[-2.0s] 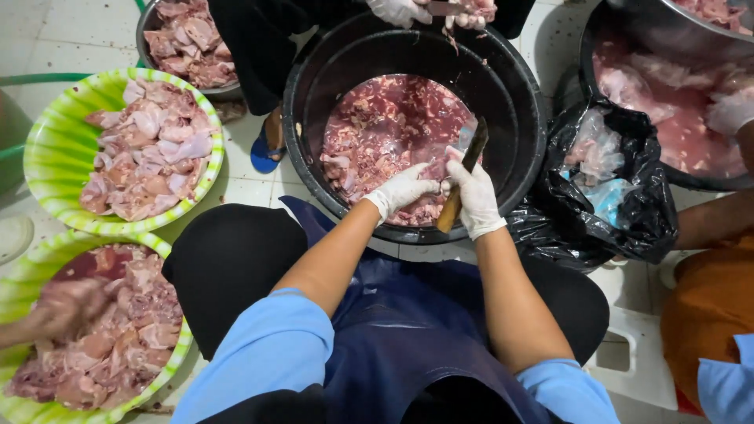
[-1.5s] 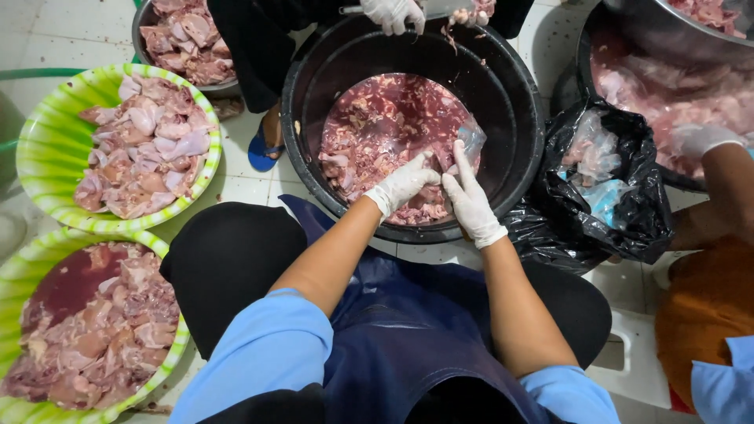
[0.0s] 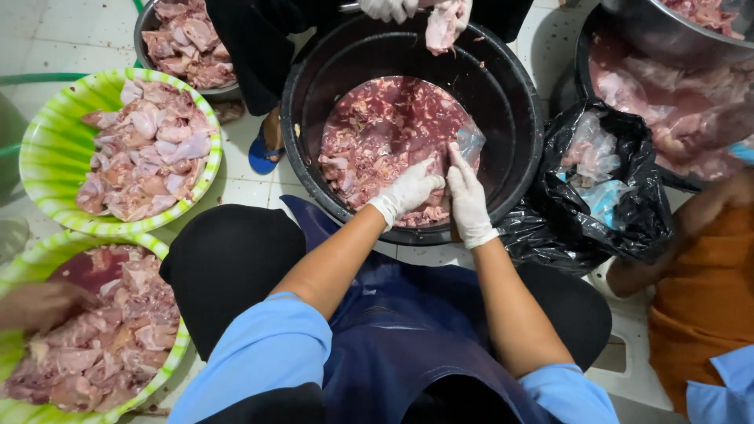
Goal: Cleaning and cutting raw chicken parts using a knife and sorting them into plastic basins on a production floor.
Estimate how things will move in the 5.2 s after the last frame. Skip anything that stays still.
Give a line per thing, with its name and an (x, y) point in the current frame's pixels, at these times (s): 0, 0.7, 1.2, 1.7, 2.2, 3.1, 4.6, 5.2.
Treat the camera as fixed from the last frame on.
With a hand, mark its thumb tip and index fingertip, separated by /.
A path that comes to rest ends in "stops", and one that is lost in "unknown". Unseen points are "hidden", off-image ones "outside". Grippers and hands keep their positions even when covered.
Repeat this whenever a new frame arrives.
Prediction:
knife with wooden handle: (451, 183) (452, 184) (451, 189) (454, 186) (449, 169) (441, 168) (449, 181) (440, 167)
left hand: (454, 190)/(447, 166) (450, 189)/(446, 167) (467, 189)/(453, 164) (459, 191)/(452, 163) (436, 182)/(439, 164) (440, 186)/(437, 164) (439, 173)/(434, 158) (441, 179)/(432, 174)

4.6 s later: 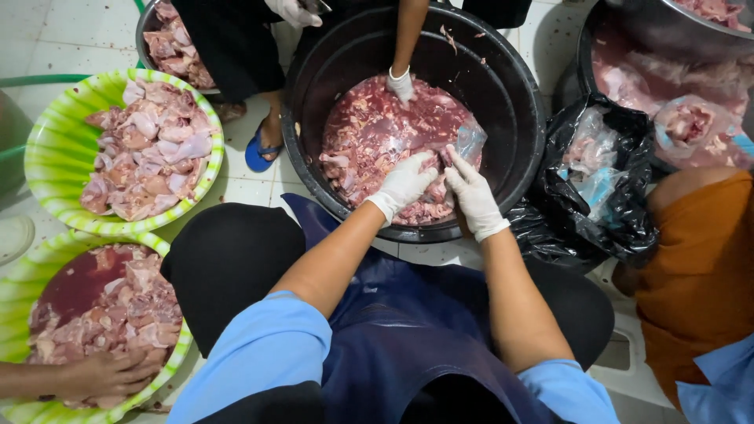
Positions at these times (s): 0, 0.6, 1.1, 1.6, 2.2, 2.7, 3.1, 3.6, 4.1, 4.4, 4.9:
knife with wooden handle: (449, 177) (440, 162) (486, 176) (455, 188) (452, 178) (477, 184) (475, 185) (443, 189) (434, 163) (494, 173) (471, 178)
raw chicken piece: (437, 167) (433, 165) (430, 166) (434, 163) (438, 167) (435, 165) (428, 159) (429, 152) (427, 161) stops
left hand: (439, 169)/(434, 154) (441, 174)/(432, 170) (425, 174)/(422, 160) (429, 174)/(426, 165) (435, 175)/(432, 165) (433, 178)/(432, 168) (434, 167)/(434, 153) (437, 164)/(433, 147) (446, 173)/(439, 153) (432, 179)/(425, 158) (425, 164)/(425, 152)
right hand: (447, 171)/(449, 149) (437, 169)/(443, 150) (489, 156)/(489, 142) (447, 168)/(447, 149) (449, 164)/(451, 150) (482, 155)/(485, 149) (476, 156)/(479, 150) (435, 176)/(436, 153) (432, 173)/(438, 154) (492, 154)/(502, 136) (463, 155)/(457, 156)

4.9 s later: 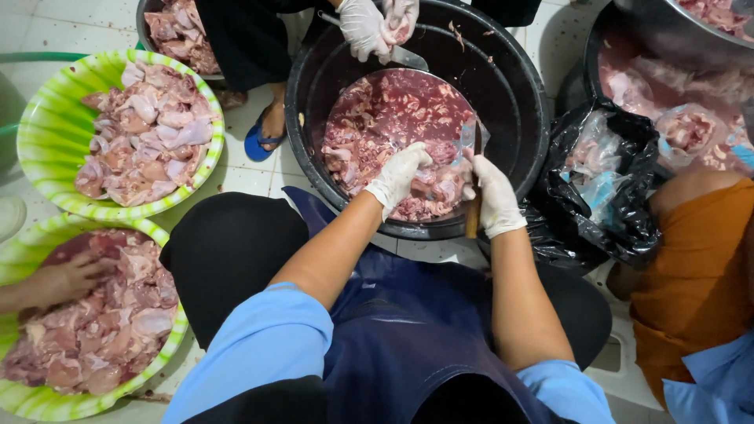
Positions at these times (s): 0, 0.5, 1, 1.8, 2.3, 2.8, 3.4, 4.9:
knife with wooden handle: (476, 177) (480, 168) (448, 180) (478, 203) (495, 185) (481, 203) (499, 190) (473, 198)
raw chicken piece: (434, 161) (452, 165) (440, 149) (463, 159) (454, 153) (466, 153) (467, 167) (441, 138)
left hand: (429, 161)/(429, 149) (443, 167)/(427, 156) (433, 136)/(447, 141) (448, 191)/(468, 144) (441, 174)/(470, 136) (448, 188)/(467, 143) (454, 183)/(473, 155) (416, 138)/(432, 129)
right hand: (469, 153)/(463, 154) (455, 162)/(467, 157) (425, 185)/(435, 172) (461, 187)/(488, 142) (512, 155)/(489, 141) (469, 178)/(488, 139) (506, 156)/(505, 133) (483, 172)/(466, 174)

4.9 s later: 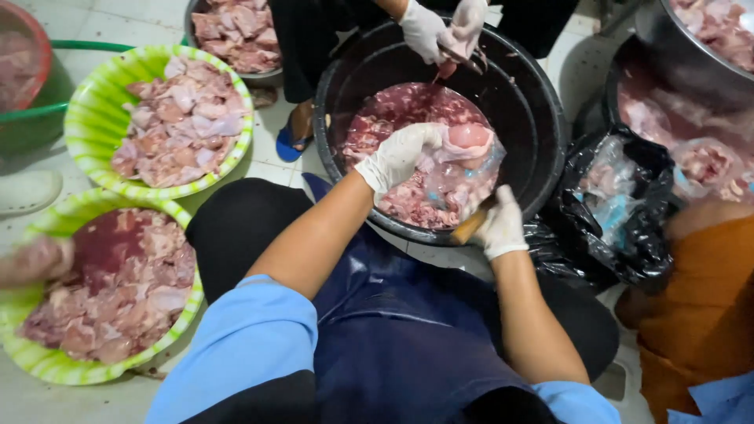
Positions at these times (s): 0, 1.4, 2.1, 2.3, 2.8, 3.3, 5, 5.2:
knife with wooden handle: (488, 207) (481, 201) (484, 184) (487, 183) (478, 184) (494, 191) (478, 194) (472, 199)
raw chicken piece: (462, 144) (390, 133) (482, 158) (482, 156) (474, 155) (468, 172) (81, 301) hidden
left hand: (438, 142)/(454, 135) (376, 134)/(383, 128) (483, 160)/(483, 162) (490, 147)/(490, 149) (471, 159)/(475, 159) (456, 190)/(469, 178) (87, 289)/(99, 296) (131, 180)/(134, 183)
right hand: (499, 182)/(482, 184) (491, 170)/(473, 167) (476, 198)/(487, 170) (482, 193)/(493, 168) (475, 192)/(483, 161) (490, 190)/(496, 157) (484, 179)/(469, 181) (485, 181)/(468, 184)

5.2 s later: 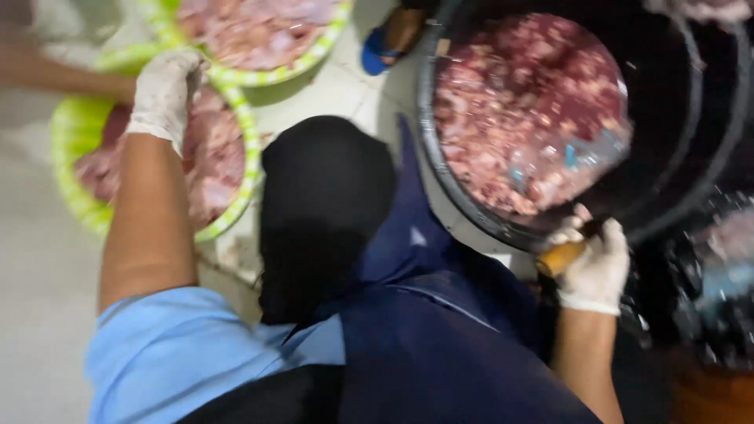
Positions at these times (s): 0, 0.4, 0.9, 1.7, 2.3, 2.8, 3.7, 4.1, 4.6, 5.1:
knife with wooden handle: (586, 236) (696, 260) (732, 253) outside outside outside outside (688, 254) (591, 207) (591, 186)
raw chicken piece: hidden hidden hidden hidden hidden hidden hidden (542, 175) (586, 171) (581, 153)
left hand: (200, 63)/(202, 67) (497, 112)/(492, 106) (503, 202)/(499, 199) (535, 191)/(533, 185) (516, 198)/(522, 191) (535, 152)/(536, 150) (517, 185)/(516, 184) (535, 178)/(536, 175) (566, 194)/(593, 154) (605, 170)/(588, 147)
right hand: (616, 225)/(589, 214) (737, 253)/(705, 229) outside/(734, 222) outside outside outside outside/(753, 222) (711, 225)/(696, 223) (584, 181)/(586, 184) (571, 171)/(573, 168)

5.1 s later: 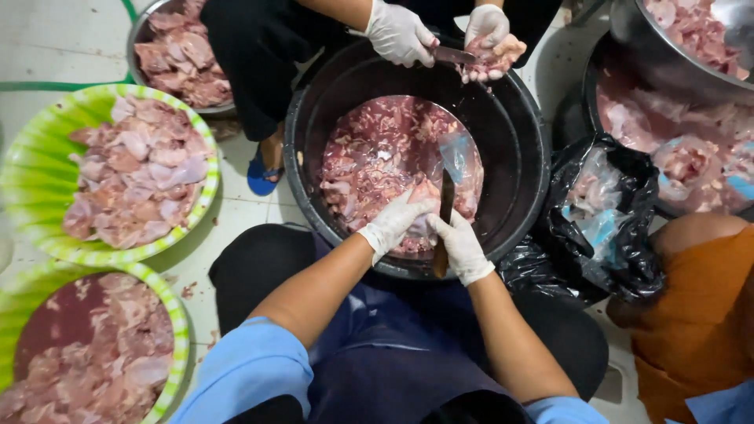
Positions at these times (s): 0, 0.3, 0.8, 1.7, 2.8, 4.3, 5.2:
knife with wooden handle: (445, 218) (464, 203) (458, 208) (457, 232) (478, 223) (493, 220) (470, 216)
raw chicken piece: (425, 198) (431, 196) (426, 202) (436, 205) (454, 209) (453, 197) (448, 197)
left hand: (445, 203)/(432, 189) (445, 205)/(437, 188) (432, 211)/(430, 195) (437, 225)/(439, 205) (457, 220)/(453, 199) (445, 195)/(437, 188) (441, 193)/(443, 186)
right hand: (425, 214)/(427, 210) (461, 191)/(450, 194) (458, 196)/(453, 190) (451, 213)/(451, 188) (485, 219)/(469, 196) (499, 199)/(491, 181) (472, 206)/(465, 187)

